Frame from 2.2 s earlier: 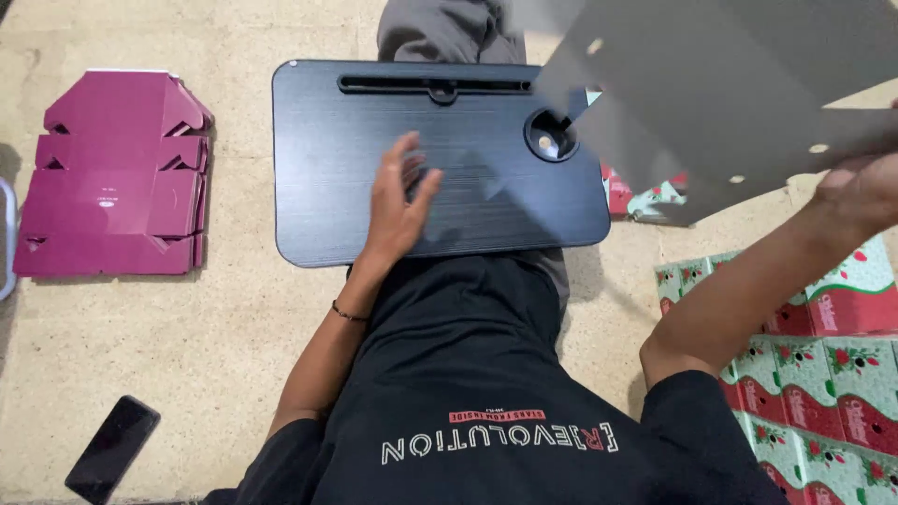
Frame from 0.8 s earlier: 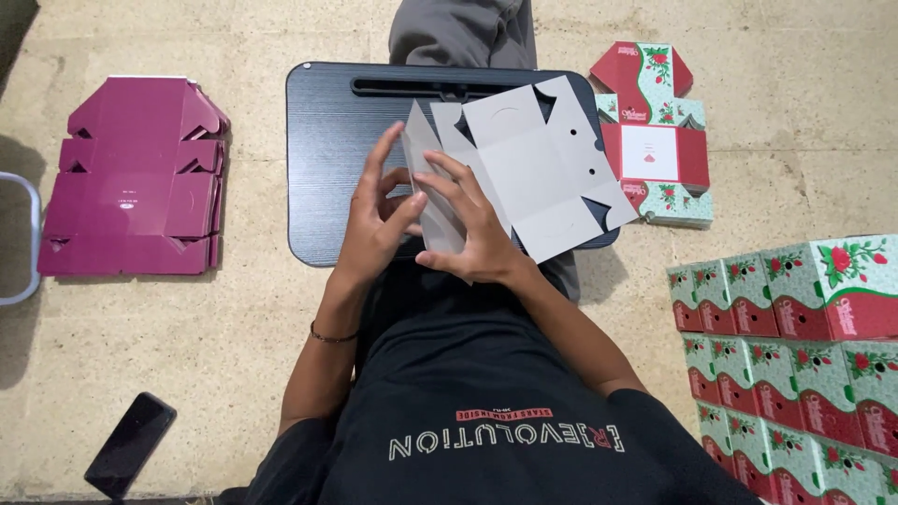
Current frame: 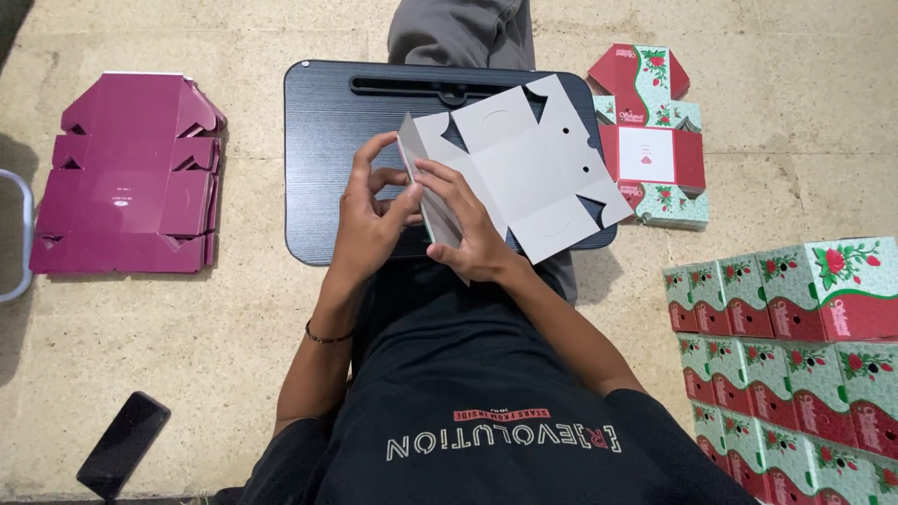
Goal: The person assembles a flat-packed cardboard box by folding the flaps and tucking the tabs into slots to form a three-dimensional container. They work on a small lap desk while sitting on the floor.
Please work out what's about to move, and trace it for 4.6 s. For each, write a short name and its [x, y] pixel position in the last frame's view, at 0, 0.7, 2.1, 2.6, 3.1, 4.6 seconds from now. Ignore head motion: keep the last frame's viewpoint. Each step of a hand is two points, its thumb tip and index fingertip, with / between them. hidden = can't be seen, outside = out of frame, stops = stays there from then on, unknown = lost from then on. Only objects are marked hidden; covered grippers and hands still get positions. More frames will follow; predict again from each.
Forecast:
red and mint floral cardboard box blank: [508, 168] [506, 169] [503, 166] [456, 163] [466, 160] [376, 75]
red and mint floral cardboard box blank: hidden hidden hidden [589, 124] [765, 93] [638, 130]
left hand: [415, 184]/[391, 135] [393, 170]/[381, 145] [388, 180]/[382, 145] [343, 170]/[346, 141] [320, 158]/[338, 147] [435, 201]/[390, 152]
right hand: [425, 259]/[413, 176] [433, 244]/[406, 182] [420, 221]/[430, 229] [703, 148]/[687, 147] [735, 224]/[730, 228] [638, 164]/[643, 163]

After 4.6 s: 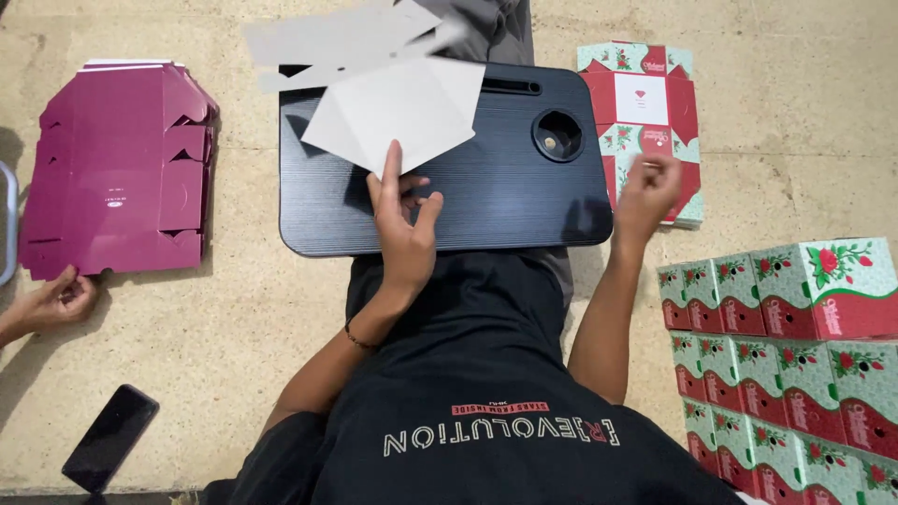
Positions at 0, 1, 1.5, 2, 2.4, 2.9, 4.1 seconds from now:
red and mint floral cardboard box blank: [376, 63] [380, 74] [371, 99] [398, 108] [392, 120] [333, 145] [333, 145]
left hand: [434, 194]/[390, 143] [448, 185]/[446, 176] [459, 201]/[471, 193] [506, 254]/[500, 202] [505, 268]/[495, 213] [477, 216]/[476, 177] [464, 213]/[471, 183]
right hand: [637, 160]/[643, 159] [576, 156]/[596, 143] [502, 177]/[501, 165] [526, 165]/[550, 145] [518, 164]/[516, 161] [484, 179]/[501, 194] [488, 191]/[515, 199]

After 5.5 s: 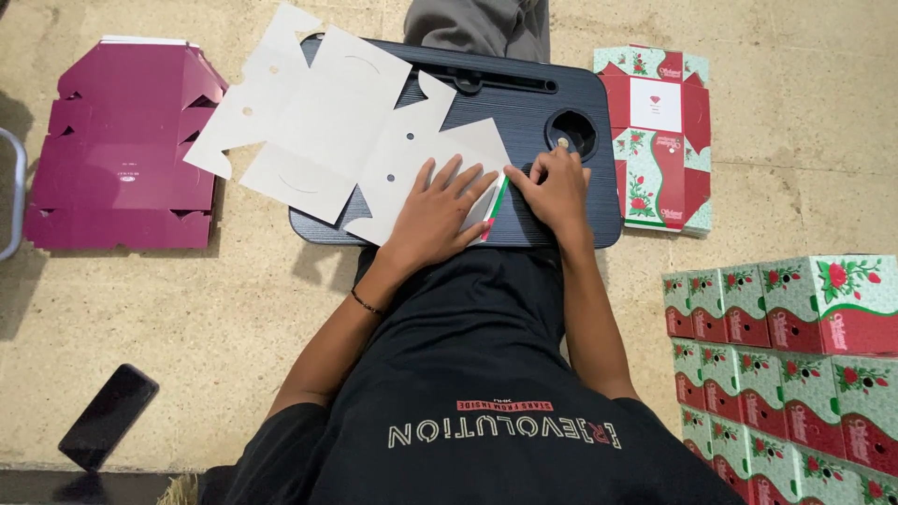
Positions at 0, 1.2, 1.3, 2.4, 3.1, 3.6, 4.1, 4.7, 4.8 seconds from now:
red and mint floral cardboard box blank: [351, 133] [350, 133] [350, 134] [352, 135] [349, 134] [362, 141] [391, 145] [401, 140] [390, 133]
left hand: [488, 225]/[493, 180] [470, 214]/[489, 187] [469, 214]/[489, 187] [471, 211]/[487, 182] [492, 219]/[483, 220] [512, 214]/[500, 228] [522, 209]/[517, 191] [392, 139]/[396, 144] [374, 137]/[373, 146]
right hand: [504, 169]/[536, 188] [486, 220]/[520, 226] [493, 198]/[526, 208] [488, 222]/[518, 230] [500, 200]/[518, 209] [514, 203]/[511, 221] [531, 185]/[526, 214] [483, 189]/[494, 176] [468, 190]/[478, 159]

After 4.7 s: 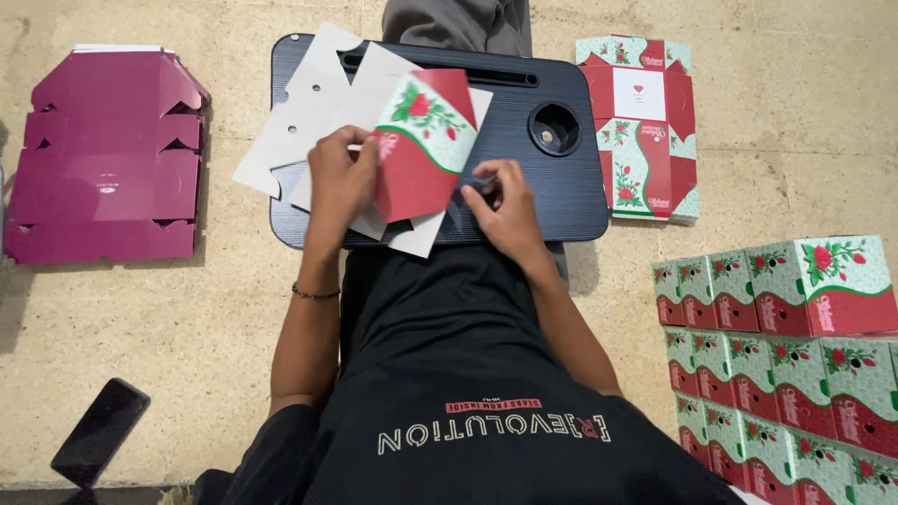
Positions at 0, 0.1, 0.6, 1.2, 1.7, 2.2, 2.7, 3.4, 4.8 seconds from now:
red and mint floral cardboard box blank: [382, 140] [370, 134] [412, 134] [409, 134] [410, 132] [408, 133] [408, 132] [408, 131] [429, 130]
left hand: [372, 140]/[377, 144] [354, 138]/[354, 147] [428, 162]/[421, 151] [442, 180]/[443, 149] [455, 186]/[452, 153] [455, 186]/[451, 152] [456, 187]/[452, 153] [456, 192]/[452, 156] [422, 195]/[450, 176]
right hand: [467, 187]/[478, 173] [452, 188]/[461, 156] [471, 173]/[478, 147] [457, 198]/[458, 170] [461, 209]/[483, 192] [471, 195]/[499, 190] [479, 174]/[510, 175] [457, 219]/[489, 204] [506, 206]/[508, 216]

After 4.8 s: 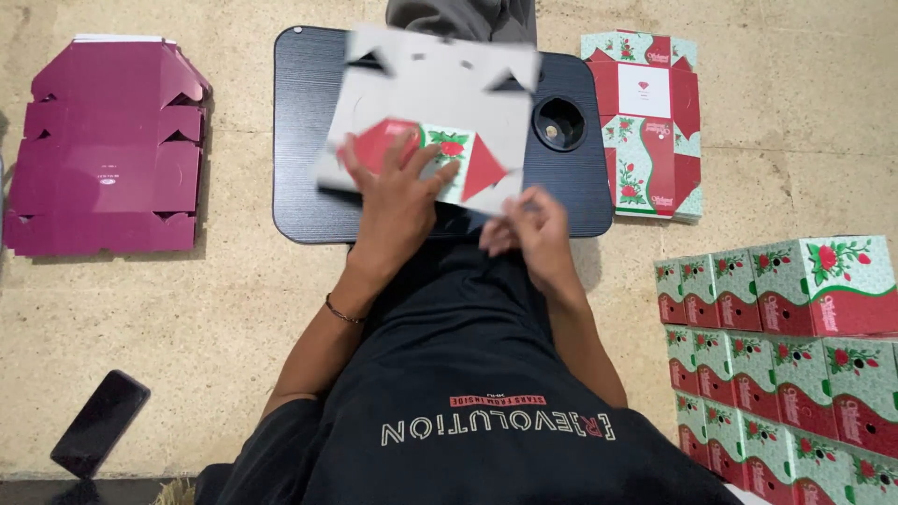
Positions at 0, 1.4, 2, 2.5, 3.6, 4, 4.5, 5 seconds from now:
red and mint floral cardboard box blank: [432, 123] [419, 152] [415, 152] [417, 152] [414, 152] [414, 151] [422, 148] [498, 132]
left hand: [424, 190]/[452, 170] [402, 174]/[398, 152] [457, 200]/[449, 159] [470, 208]/[459, 159] [466, 197]/[458, 162] [446, 202]/[434, 144] [380, 141]/[380, 128] [352, 148]/[353, 124]
right hand: [509, 202]/[510, 212] [468, 189]/[462, 169] [465, 183]/[460, 170] [475, 133]/[504, 126] [474, 177]/[506, 169] [458, 198]/[480, 160] [461, 231]/[468, 182] [642, 146]/[649, 140]

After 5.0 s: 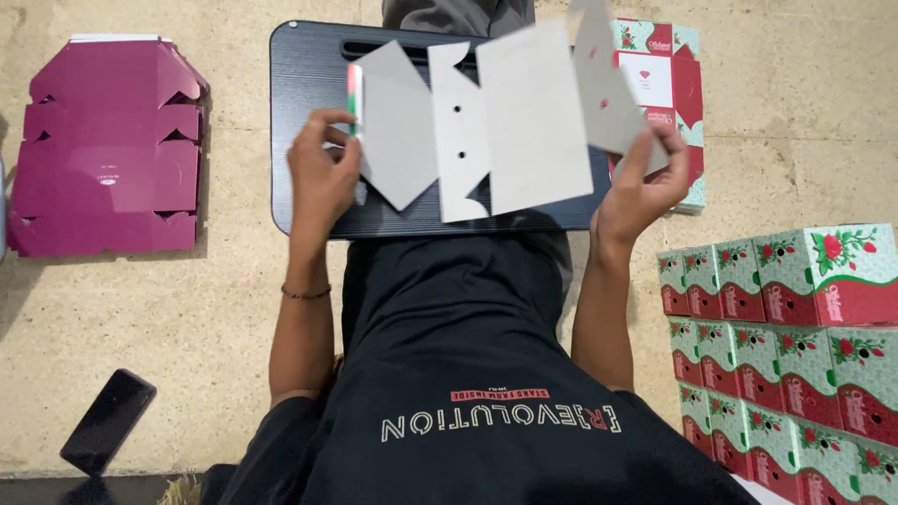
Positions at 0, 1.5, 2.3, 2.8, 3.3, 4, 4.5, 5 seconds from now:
red and mint floral cardboard box blank: [498, 123] [414, 137] [406, 144] [408, 143] [407, 144] [407, 143] [388, 133] [425, 143]
left hand: [351, 142]/[351, 118] [389, 141]/[342, 116] [412, 154]/[370, 113] [411, 153]/[371, 113] [412, 153]/[372, 115] [404, 160]/[358, 106] [328, 153]/[328, 114] [470, 234]/[475, 151]
right hand: [645, 134]/[652, 128] [455, 191]/[459, 168] [449, 181]/[476, 175] [445, 189]/[474, 183] [435, 207]/[465, 196] [460, 166]/[488, 171] [437, 266]/[440, 183] [446, 263]/[503, 156]

